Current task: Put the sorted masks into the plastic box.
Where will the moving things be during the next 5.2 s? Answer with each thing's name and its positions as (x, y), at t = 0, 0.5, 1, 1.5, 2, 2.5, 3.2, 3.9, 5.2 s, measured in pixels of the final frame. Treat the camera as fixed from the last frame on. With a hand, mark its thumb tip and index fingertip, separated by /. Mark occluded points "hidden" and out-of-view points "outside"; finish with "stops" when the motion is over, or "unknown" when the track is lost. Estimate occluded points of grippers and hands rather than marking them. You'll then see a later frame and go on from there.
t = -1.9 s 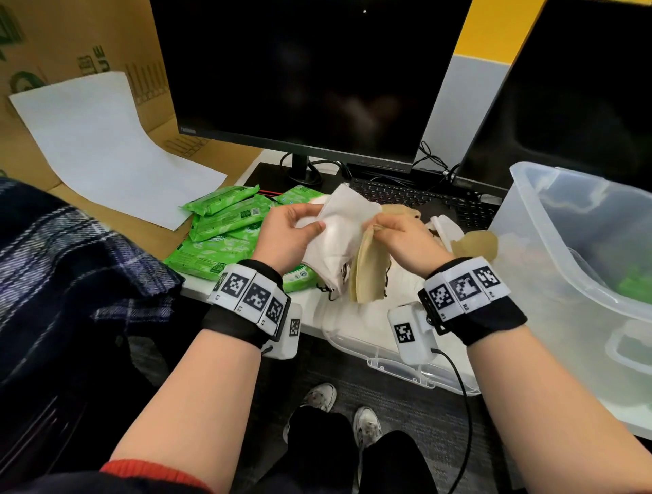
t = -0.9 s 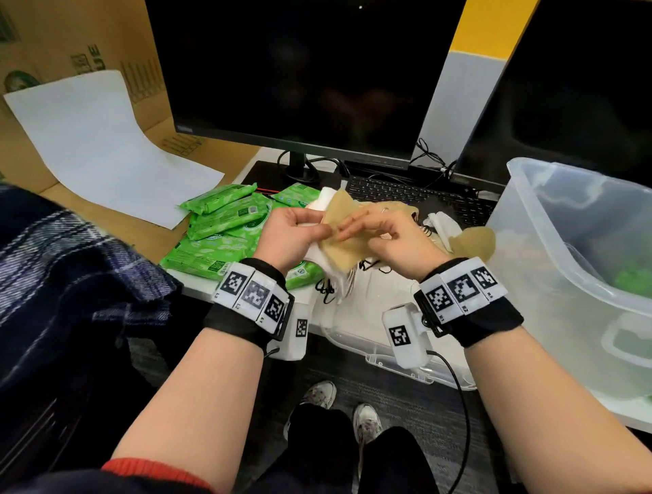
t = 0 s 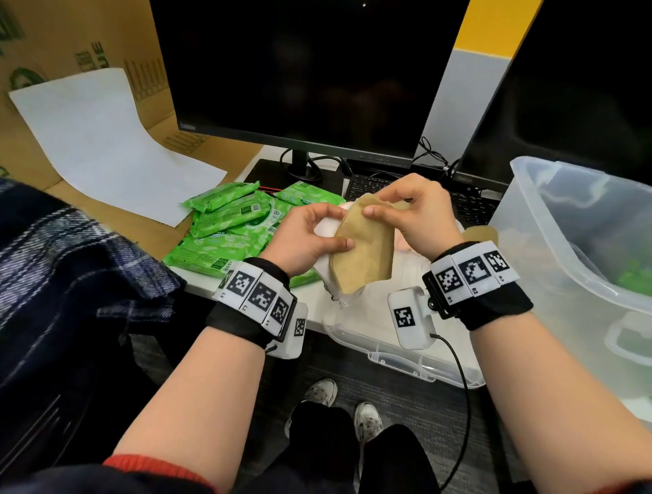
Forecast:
stack of folded face masks: (331, 244) (342, 239) (352, 233) (365, 236) (361, 231) (356, 227) (319, 191) (305, 191) (327, 199)
tan face mask: (363, 244) (413, 203) hidden hidden hidden hidden hidden hidden hidden
bunch of tan and pink masks: (397, 217) (397, 217) (397, 217) (397, 217) (397, 217) (397, 217) (376, 204) (360, 204) (330, 169)
left hand: (353, 245)/(353, 219) (323, 218)/(341, 206) (344, 223)/(351, 219) (336, 234)/(355, 218) (330, 224)/(317, 198) (332, 245)/(344, 206) (319, 212)/(324, 187) (302, 215)/(306, 185) (351, 191)/(350, 194)
right hand: (360, 206)/(367, 198) (450, 171)/(452, 177) (362, 218)/(354, 213) (374, 215)/(387, 192) (372, 209)/(391, 176) (368, 233)/(397, 184) (382, 229)/(385, 211) (350, 244)/(374, 231) (339, 189)/(368, 201)

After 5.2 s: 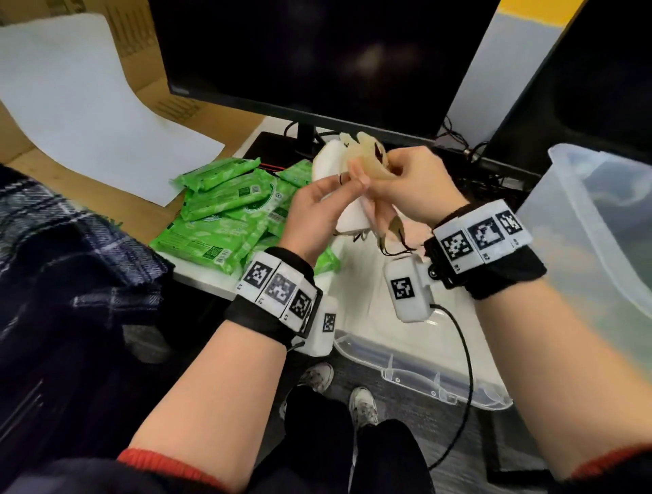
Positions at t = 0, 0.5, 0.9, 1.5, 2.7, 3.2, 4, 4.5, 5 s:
stack of folded face masks: (338, 186) (342, 203) (347, 217) (332, 203) (320, 206) (337, 194) (338, 195) (340, 196) (348, 193)
bunch of tan and pink masks: (369, 168) (371, 191) (380, 204) (393, 227) (401, 189) (381, 237) (379, 215) (367, 228) (385, 225)
left hand: (369, 179)/(366, 181) (351, 195)/(363, 193) (347, 192)/(357, 203) (328, 211)/(334, 198) (332, 228)/(309, 157) (368, 200)/(375, 212) (350, 223)/(367, 200) (363, 231)/(357, 209) (366, 227)/(365, 208)
right hand: (354, 175)/(386, 190) (371, 213)/(364, 196) (372, 216)/(371, 196) (430, 207)/(387, 198) (429, 177)/(433, 182) (365, 194)/(356, 213) (385, 182)/(392, 181) (370, 216)/(359, 166) (389, 190)/(402, 190)

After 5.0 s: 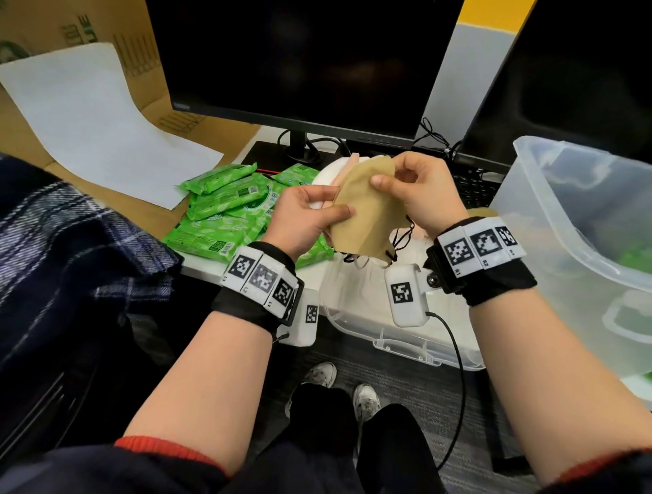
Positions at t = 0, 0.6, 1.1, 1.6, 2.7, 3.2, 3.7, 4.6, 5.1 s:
stack of folded face masks: (334, 183) (333, 183) (338, 169) (334, 193) (344, 175) (347, 177) (332, 203) (357, 220) (368, 211)
bunch of tan and pink masks: (367, 209) (373, 204) (361, 213) (391, 213) (348, 219) (358, 223) (392, 191) hidden hidden
left hand: (351, 212)/(350, 196) (330, 195)/(336, 168) (336, 193)/(347, 179) (322, 188)/(332, 170) (323, 213)/(344, 190) (341, 220)/(352, 194) (335, 191)/(329, 177) (336, 207)/(338, 154) (346, 199)/(310, 153)
right hand: (369, 179)/(379, 177) (385, 175)/(374, 167) (362, 180)/(351, 174) (395, 179)/(384, 179) (352, 202)/(359, 176) (355, 198)/(363, 171) (403, 180)/(413, 180) (368, 201)/(383, 193) (373, 213)/(404, 151)

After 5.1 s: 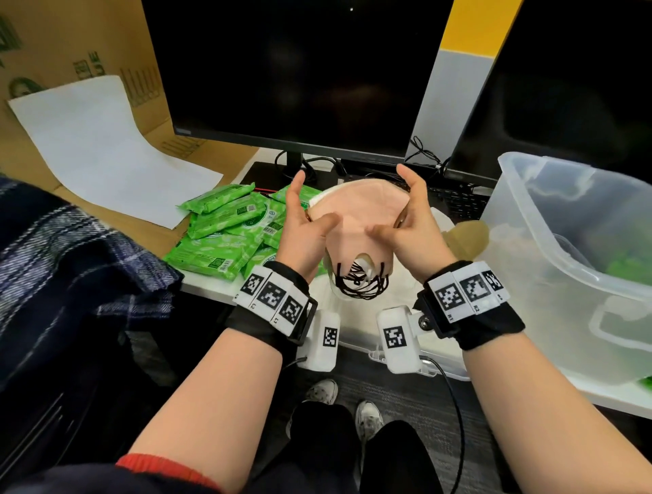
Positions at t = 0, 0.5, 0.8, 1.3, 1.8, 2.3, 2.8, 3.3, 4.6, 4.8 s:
stack of folded face masks: (360, 226) (374, 218) (357, 200) (351, 187) (347, 194) (348, 197) (357, 208) (349, 205) (339, 197) (338, 186)
white face mask: (442, 218) (442, 218) (442, 218) (442, 218) (430, 206) (377, 156) (386, 172) (415, 167) (391, 176) (375, 193)
left hand: (339, 215)/(304, 173) (361, 222)/(382, 207) (337, 208)/(353, 190) (339, 214)/(353, 177) (339, 217)/(350, 186) (380, 211)/(363, 189) (373, 218)/(366, 198) (340, 214)/(361, 193) (340, 199)/(355, 187) (357, 199)/(358, 186)
right hand: (364, 228)/(392, 169) (384, 218)/(410, 168) (389, 232)/(391, 212) (411, 244)/(422, 222) (429, 219)/(429, 217) (376, 192)/(380, 206) (381, 192)/(375, 196) (407, 193)/(413, 170) (398, 184)/(403, 165) (385, 211)/(387, 188)

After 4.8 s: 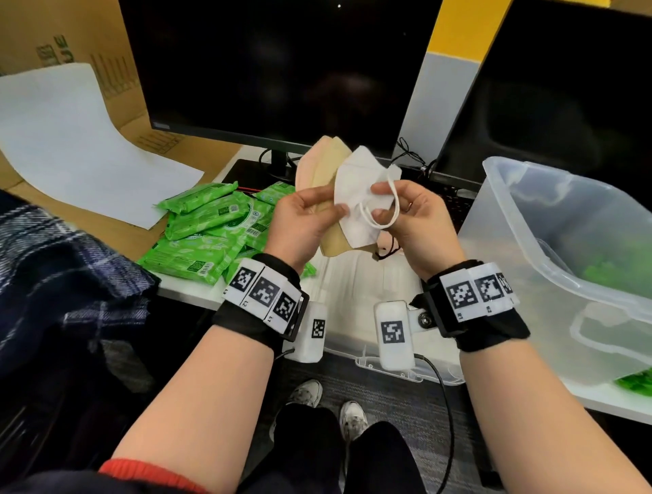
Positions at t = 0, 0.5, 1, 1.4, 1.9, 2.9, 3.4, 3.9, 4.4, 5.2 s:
stack of folded face masks: (324, 188) (331, 185) (327, 191) (338, 184) (343, 186) (350, 219) (342, 211) (356, 222) (370, 205) (375, 200)
white face mask: (363, 197) (368, 221) (347, 209) (358, 221) (354, 230) (366, 226) hidden hidden hidden hidden
left hand: (344, 202)/(345, 188) (339, 213)/(342, 191) (341, 215)/(339, 200) (345, 221)/(346, 196) (348, 227)/(349, 174) (353, 235)/(353, 203) (321, 171)/(356, 197) (342, 208)/(352, 206) (326, 196)/(311, 164) (358, 220)/(384, 177)
right hand: (372, 215)/(374, 192) (372, 218)/(378, 206) (373, 218)/(343, 217) (369, 201)/(387, 181) (359, 207)/(376, 198) (364, 219)/(368, 214) (348, 226)/(335, 215) (365, 204)/(359, 197) (370, 194)/(376, 172) (395, 202)/(415, 165)

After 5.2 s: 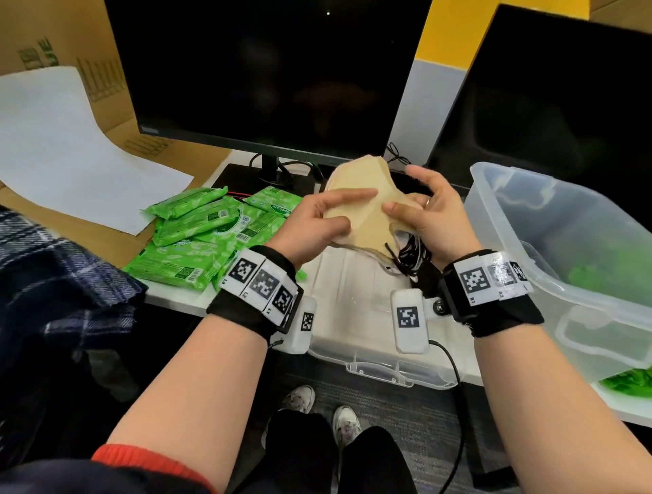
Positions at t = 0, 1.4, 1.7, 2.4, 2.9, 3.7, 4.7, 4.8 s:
stack of folded face masks: (365, 206) (317, 198) (316, 201) (311, 205) (304, 217) (310, 195) (315, 190) (316, 190)
black face mask: hidden (392, 211) (392, 211) (366, 232) (322, 192) (341, 221) (342, 209) (343, 214)
pink face mask: (376, 246) (376, 246) (353, 239) (352, 236) (311, 207) (330, 186) stops
left hand: (348, 225)/(373, 182) (305, 222)/(319, 190) (304, 225)/(319, 195) (302, 221)/(317, 198) (312, 171)/(316, 200) (334, 205)/(335, 207) (329, 224)/(337, 208) (327, 227)/(332, 201)
right hand: (384, 207)/(403, 170) (411, 267)/(416, 260) (369, 247)/(384, 249) (370, 244)/(377, 244) (323, 213)/(328, 216) (355, 214)/(344, 191) (351, 195)/(370, 170) (354, 204)/(368, 173)

